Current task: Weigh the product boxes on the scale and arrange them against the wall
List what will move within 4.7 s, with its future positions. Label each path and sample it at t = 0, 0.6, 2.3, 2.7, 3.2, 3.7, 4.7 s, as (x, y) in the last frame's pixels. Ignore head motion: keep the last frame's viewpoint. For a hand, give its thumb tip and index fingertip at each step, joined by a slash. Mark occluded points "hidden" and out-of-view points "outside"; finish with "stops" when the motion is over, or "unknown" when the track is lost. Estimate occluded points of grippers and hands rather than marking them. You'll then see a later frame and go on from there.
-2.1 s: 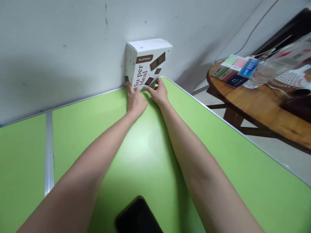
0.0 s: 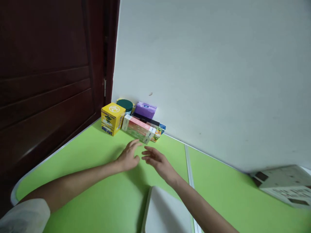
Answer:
pink toothpaste box: (139, 126) (139, 126) (217, 222) (246, 175) (239, 162) (244, 164) (239, 163)
left hand: (137, 156)/(143, 145) (132, 140)/(128, 125) (188, 211)/(176, 187) (239, 176)/(236, 167) (229, 159)/(227, 150) (225, 168)/(227, 153) (132, 135)/(138, 127)
right hand: (146, 159)/(143, 148) (152, 134)/(152, 127) outside (278, 199)/(279, 190) (254, 181)/(260, 173) unknown

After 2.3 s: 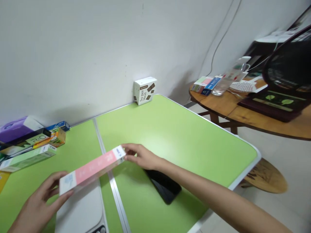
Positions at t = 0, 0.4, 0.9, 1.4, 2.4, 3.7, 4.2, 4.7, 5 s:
pink toothpaste box: (93, 170) (125, 110) (126, 103) stops
light green toothpaste box: (29, 158) (29, 158) (29, 158) (29, 158) (35, 160) (67, 210) (71, 199) (121, 115) (126, 96)
left hand: (72, 189)/(68, 177) (119, 116)/(116, 112) (118, 108)/(114, 104) (118, 116)/(113, 106) (31, 170)/(34, 156) outside/(49, 200) (48, 224)/(53, 206) (110, 123)/(106, 120) (116, 104)/(113, 98)
right hand: (125, 158)/(117, 149) (136, 111)/(136, 105) (133, 109)/(133, 101) unknown

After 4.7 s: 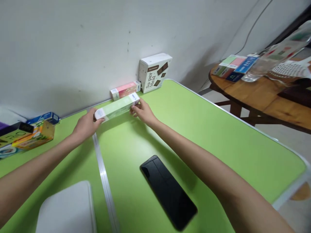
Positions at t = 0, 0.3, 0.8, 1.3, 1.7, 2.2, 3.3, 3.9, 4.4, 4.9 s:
light green toothpaste box: (118, 107) (125, 80) (126, 82) (125, 84) stops
black and green RiO toothpaste box: (16, 133) (16, 133) (16, 133) (16, 133) (16, 133) (16, 133) (14, 163) outside (45, 206) (129, 104)
left hand: (102, 118)/(99, 113) (112, 91)/(108, 84) (113, 92)/(111, 89) (105, 133)/(111, 131) (47, 197)/(57, 193) outside (18, 199)/(2, 176) outside (28, 222)/(35, 196) (119, 110)/(117, 107)
right hand: (132, 107)/(131, 98) (135, 89)/(141, 76) (134, 99)/(134, 84) (122, 121)/(118, 116) (32, 215)/(35, 208) outside (41, 164)/(48, 142) outside/(90, 190) (97, 184)/(95, 160) (138, 107)/(139, 99)

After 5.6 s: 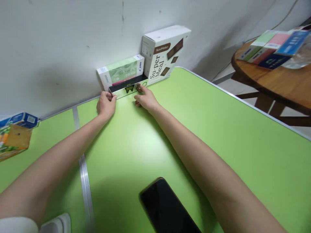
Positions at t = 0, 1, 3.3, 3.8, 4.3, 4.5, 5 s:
yellow cube box: outside outside outside (160, 130) (191, 79) (192, 70) (204, 60)
left hand: (114, 97)/(111, 97) outside unknown
right hand: (135, 97)/(137, 84) outside unknown

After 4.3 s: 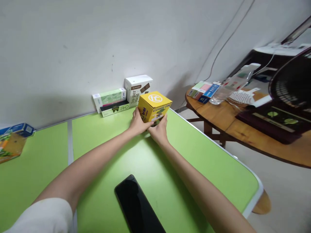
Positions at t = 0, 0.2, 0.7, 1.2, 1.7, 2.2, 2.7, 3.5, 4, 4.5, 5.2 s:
yellow cube box: (154, 107) (156, 102) (163, 97) (161, 90) (156, 88) (155, 91) stops
orange-yellow soap pack: (11, 147) (11, 147) (11, 147) (11, 147) (11, 147) (11, 147) (11, 147) (13, 152) (8, 191) outside outside
left hand: (153, 123)/(139, 108) (147, 120)/(144, 111) (147, 119)/(149, 113) (148, 118)/(150, 113) (148, 118)/(150, 113) (135, 132)/(138, 127) (10, 228)/(32, 207) outside outside outside outside
right hand: (146, 124)/(161, 111) (147, 115)/(162, 106) (151, 106)/(171, 101) (150, 100)/(168, 93) (147, 99)/(163, 91) (130, 126)/(126, 124) outside outside/(8, 152) (3, 212)/(24, 168) outside outside

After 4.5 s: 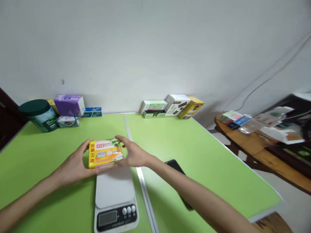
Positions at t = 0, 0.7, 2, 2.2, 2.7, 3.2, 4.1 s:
orange-yellow soap pack: (105, 153) (113, 177) (181, 131) (183, 122) (182, 115) (179, 116) (179, 116)
left hand: (98, 170)/(93, 143) (98, 201)/(92, 154) (181, 133)/(178, 123) (179, 129)/(179, 119) (181, 125)/(176, 113) (178, 131)/(172, 119) (76, 125)/(70, 112)
right hand: (117, 170)/(115, 137) (131, 203)/(127, 151) (192, 136)/(192, 123) (189, 126)/(189, 121) (184, 119)/(186, 118) (179, 125)/(177, 120) (82, 129)/(83, 119)

